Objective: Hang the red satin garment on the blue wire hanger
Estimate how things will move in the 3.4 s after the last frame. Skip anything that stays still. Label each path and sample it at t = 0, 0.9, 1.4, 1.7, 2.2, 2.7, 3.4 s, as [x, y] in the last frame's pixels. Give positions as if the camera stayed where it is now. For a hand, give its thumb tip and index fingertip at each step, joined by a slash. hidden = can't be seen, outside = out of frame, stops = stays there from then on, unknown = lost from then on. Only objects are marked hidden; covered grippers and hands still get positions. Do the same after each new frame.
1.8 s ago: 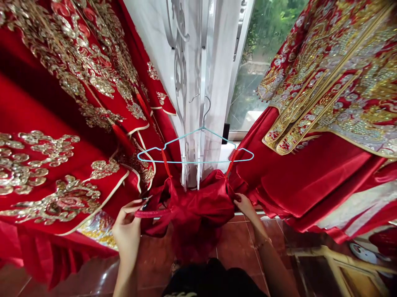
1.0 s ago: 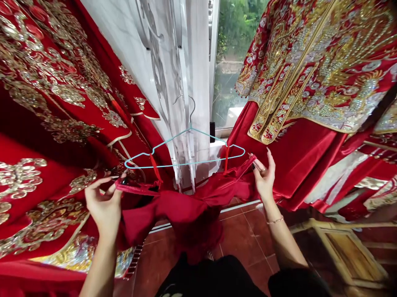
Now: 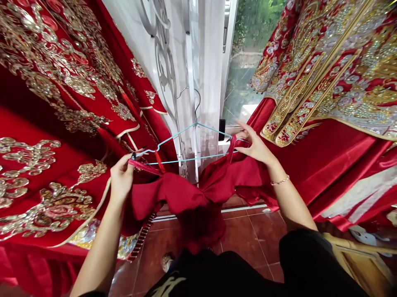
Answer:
left hand: [139, 158]/[141, 155] [133, 169]/[136, 153] unknown
right hand: [233, 149]/[236, 123] [231, 156]/[232, 141] unknown

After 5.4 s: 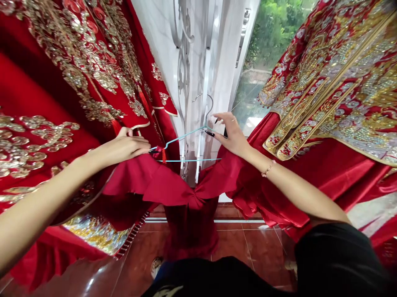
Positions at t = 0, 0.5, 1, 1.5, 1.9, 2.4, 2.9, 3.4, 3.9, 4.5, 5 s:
left hand: [157, 147]/[156, 150] [171, 139]/[158, 146] [168, 155]/[176, 149] unknown
right hand: [212, 132]/[209, 122] [213, 134]/[213, 134] [225, 141]/[221, 133] [268, 220]/[274, 217] [225, 155]/[232, 133] [232, 155]/[230, 139] [234, 158]/[231, 139] [238, 158]/[232, 140] [244, 154]/[239, 149] [251, 157]/[245, 153] [253, 155]/[245, 156]

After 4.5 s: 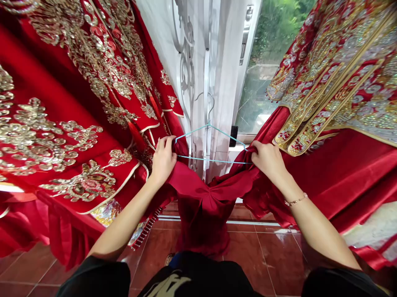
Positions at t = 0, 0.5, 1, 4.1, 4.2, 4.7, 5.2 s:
red satin dress: [206, 200] [204, 198] [201, 212] [211, 221] [211, 225] [207, 236] [202, 227]
left hand: [172, 152]/[176, 136] [152, 141]/[163, 142] [146, 176]/[144, 162] [213, 223]/[211, 218] [213, 223]/[209, 225] [202, 212]/[203, 221] [211, 217]/[213, 225]
right hand: [258, 152]/[253, 149] [261, 150]/[252, 151] [271, 180]/[271, 172] [216, 224]/[215, 224] [217, 225]/[217, 226] [223, 229]/[216, 219] [207, 234]/[197, 222]

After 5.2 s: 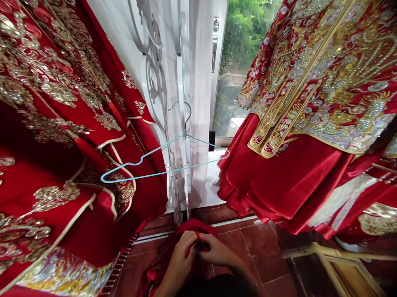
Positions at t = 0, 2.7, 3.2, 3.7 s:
red satin dress: [189, 247] hidden [196, 251] [199, 248]

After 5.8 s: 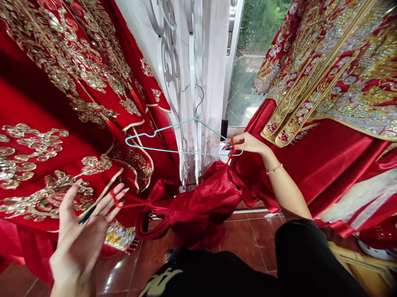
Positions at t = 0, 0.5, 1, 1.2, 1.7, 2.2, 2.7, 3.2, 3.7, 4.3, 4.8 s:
red satin dress: [198, 210] [185, 215] [182, 211] [184, 213] [192, 209] [195, 208] [194, 209] [192, 210] [192, 210] [191, 207] [191, 197]
left hand: [88, 213]/[77, 183] [99, 187]/[68, 163] [100, 141]/[84, 139] [116, 128]/[107, 121] [128, 134]/[132, 135] [166, 205]/[165, 209] [156, 203]/[157, 206] [148, 209]/[149, 204] [139, 183]/[139, 183] [122, 167]/[109, 168] [138, 140]/[118, 140]
right hand: [228, 149]/[223, 147] [226, 150]/[225, 145] [231, 145]/[236, 149] [232, 145]/[236, 149] [232, 147]/[230, 144] [230, 185]/[227, 179] [240, 187]/[238, 185] [236, 186]/[238, 185] [241, 184]/[241, 181] [254, 177]/[257, 167] [247, 155]/[274, 128]

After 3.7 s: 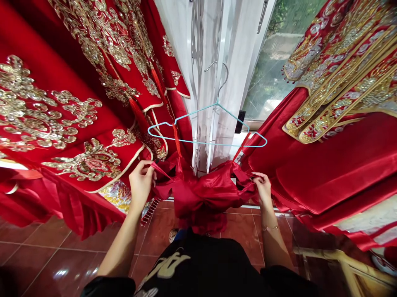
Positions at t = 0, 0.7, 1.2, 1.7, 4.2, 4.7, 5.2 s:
red satin dress: [202, 196] [203, 192] [204, 183] [204, 182] [204, 177] [204, 176] [208, 177]
left hand: [155, 163]/[155, 163] [141, 146]/[129, 146] [157, 121]/[138, 120] unknown
right hand: [253, 178]/[253, 175] [270, 172]/[274, 162] [267, 148]/[304, 120] [258, 136]/[265, 108] [260, 141]/[255, 133] [261, 134]/[260, 138] [263, 138]/[262, 142]

